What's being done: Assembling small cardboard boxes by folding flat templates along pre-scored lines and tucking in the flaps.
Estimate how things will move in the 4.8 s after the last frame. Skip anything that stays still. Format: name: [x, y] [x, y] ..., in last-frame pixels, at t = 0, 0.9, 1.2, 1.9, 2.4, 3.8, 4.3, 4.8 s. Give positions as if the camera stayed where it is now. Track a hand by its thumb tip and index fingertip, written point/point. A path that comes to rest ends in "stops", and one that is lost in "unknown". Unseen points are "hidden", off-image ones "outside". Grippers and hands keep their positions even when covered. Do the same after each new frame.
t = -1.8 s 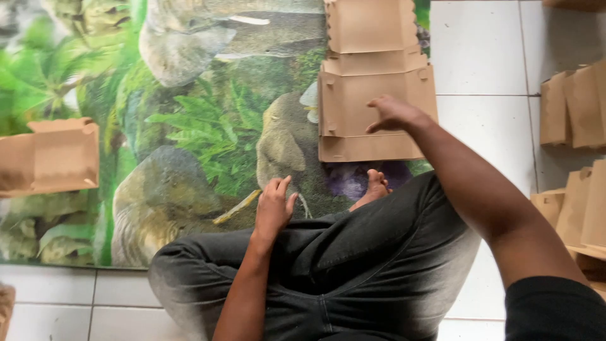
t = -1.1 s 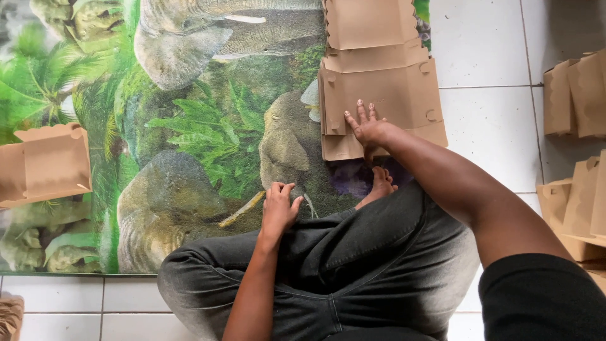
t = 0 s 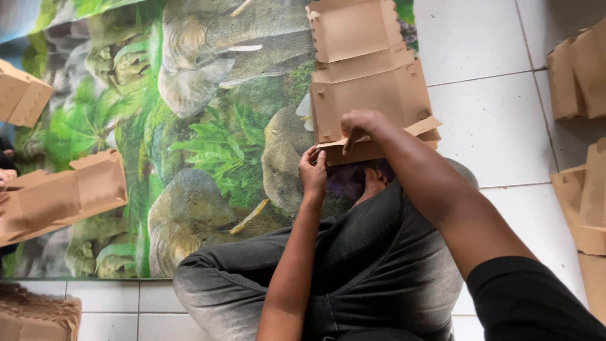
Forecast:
brown cardboard box template with scalloped lid: [365, 78] [368, 78] [367, 77] outside [225, 155] [230, 145] [234, 141] [236, 141]
left hand: [323, 152]/[316, 146] [331, 160]/[320, 155] [361, 168]/[361, 156] [364, 180]/[365, 151] [215, 204]/[219, 201] [287, 201]/[270, 176] [290, 210]/[282, 185] [289, 212]/[285, 186]
right hand: [344, 159]/[348, 140] [343, 151]/[347, 138] [345, 145]/[343, 142] [336, 26]/[322, 12] [226, 222]/[218, 211] [293, 176]/[292, 169] [292, 197]/[290, 189] [302, 204]/[300, 196]

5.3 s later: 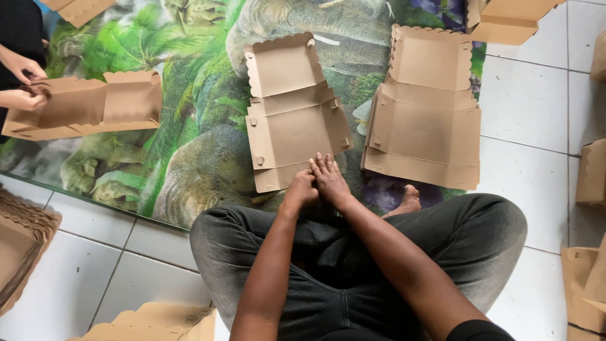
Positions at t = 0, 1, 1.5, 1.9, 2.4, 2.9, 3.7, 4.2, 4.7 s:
left hand: [313, 189]/[319, 183] [253, 167]/[243, 168] [261, 163]/[254, 169] [284, 172]/[279, 170] [288, 180]/[285, 174] [287, 183]/[278, 173] [301, 194]/[278, 174] [276, 134]/[271, 129] [262, 125]/[248, 118]
right hand: [317, 178]/[312, 162] [316, 184]/[309, 164] [316, 184]/[309, 165] [316, 185]/[309, 165] [315, 186]/[297, 170] [313, 184]/[295, 169] [313, 188]/[297, 174] [322, 134]/[323, 119] [322, 123]/[326, 102]

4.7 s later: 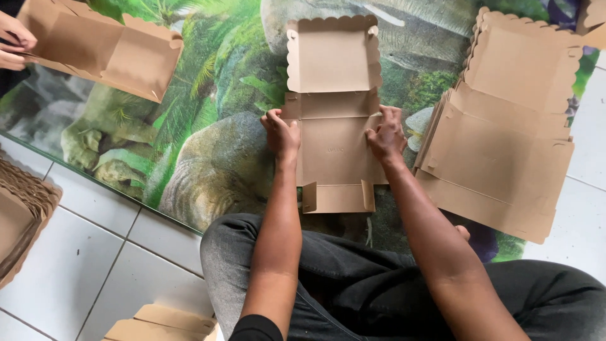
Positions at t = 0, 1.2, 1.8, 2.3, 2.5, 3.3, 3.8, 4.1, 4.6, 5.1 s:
brown cardboard box template with scalloped lid: [333, 117] [336, 118] [337, 118] [336, 119] [338, 118] [341, 131] [345, 134] [346, 135] [351, 151] [350, 152]
left hand: [294, 123]/[279, 114] [327, 126]/[315, 113] [333, 126]/[314, 109] [335, 130]/[315, 110] [337, 130]/[315, 110] [332, 175]/[318, 153] [368, 242]/[361, 237] [358, 234]/[352, 215] [379, 230]/[370, 213] [381, 215]/[377, 212]
right hand: [369, 133]/[379, 108] [366, 142]/[363, 112] [362, 142]/[364, 119] [364, 147]/[366, 130] [363, 143]/[366, 127] [387, 185]/[381, 166] [369, 230]/[390, 210] [376, 216]/[382, 215] [379, 208]/[383, 218] [387, 190]/[391, 203]

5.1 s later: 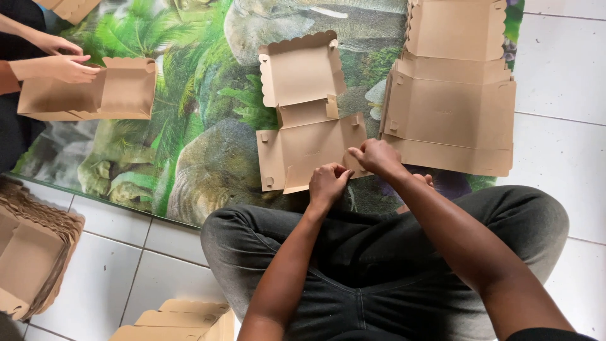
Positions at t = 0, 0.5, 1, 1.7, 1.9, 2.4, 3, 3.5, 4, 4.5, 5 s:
left hand: [350, 172]/[347, 172] [349, 174]/[348, 171] [349, 171]/[347, 167] [352, 172]/[346, 161] [350, 170]/[344, 159] [349, 163]/[346, 159] [343, 164]/[343, 159] [346, 164]/[346, 159] stops
right hand: [350, 150]/[358, 161] [369, 158]/[370, 155] [353, 166]/[360, 155] [348, 168]/[357, 156] [348, 168]/[356, 156] [348, 167]/[355, 155] [350, 165]/[354, 155] [349, 165]/[354, 156] [353, 169]/[352, 160] [355, 165]/[354, 159] [350, 170]/[352, 162]

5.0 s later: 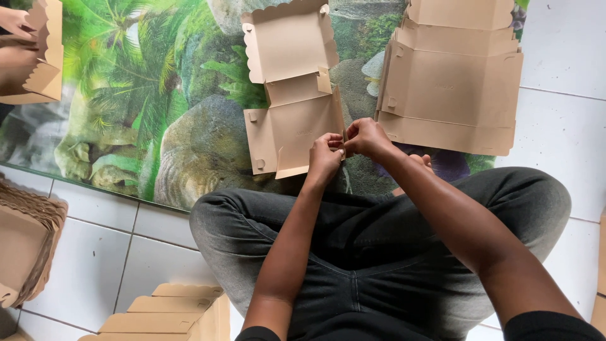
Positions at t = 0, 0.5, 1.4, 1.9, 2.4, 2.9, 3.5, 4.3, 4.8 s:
left hand: [343, 152]/[343, 139] [343, 152]/[343, 138] [342, 149]/[343, 139] [338, 149]/[335, 142] [244, 158]/[230, 155] [271, 164]/[259, 150] [286, 167]/[274, 155] [294, 168]/[282, 155] [294, 169]/[284, 156]
right hand: [343, 151]/[345, 142] [343, 153]/[345, 144] [339, 144]/[343, 141] [346, 146]/[349, 138] [340, 131]/[349, 103] [293, 168]/[291, 154] [291, 164]/[290, 155] stops

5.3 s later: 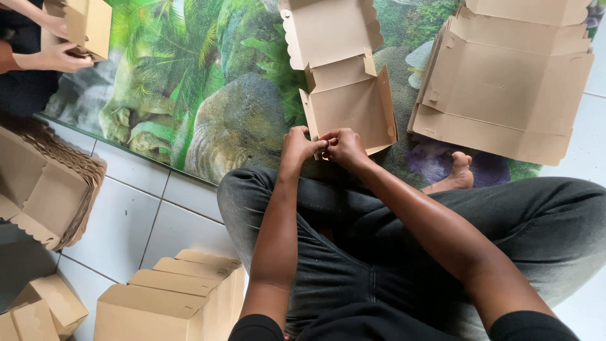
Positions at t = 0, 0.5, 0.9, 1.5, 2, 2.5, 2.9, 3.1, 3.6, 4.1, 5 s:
brown cardboard box template with scalloped lid: [343, 84] [344, 83] [344, 86] [346, 97] [345, 94] [342, 92] [342, 91] [341, 96] [346, 113] [347, 108] [350, 105]
left hand: [327, 145]/[315, 136] [323, 147]/[320, 152] [321, 149]/[313, 148] [327, 152]/[303, 153] [330, 99]/[310, 65] [310, 95]/[314, 82] [311, 112]/[313, 76] [309, 118]/[312, 79] [318, 122]/[320, 103] [335, 108]/[338, 105] [328, 109]/[329, 96]
right hand: [325, 147]/[321, 141] [329, 148]/[321, 142] [342, 123]/[338, 114] [380, 132]/[388, 111] [393, 93]/[384, 65] [358, 93]/[366, 67] [373, 94]/[366, 84] [378, 100]/[367, 88] [373, 114]/[366, 99] [349, 105]/[349, 104] [379, 89]/[380, 89]

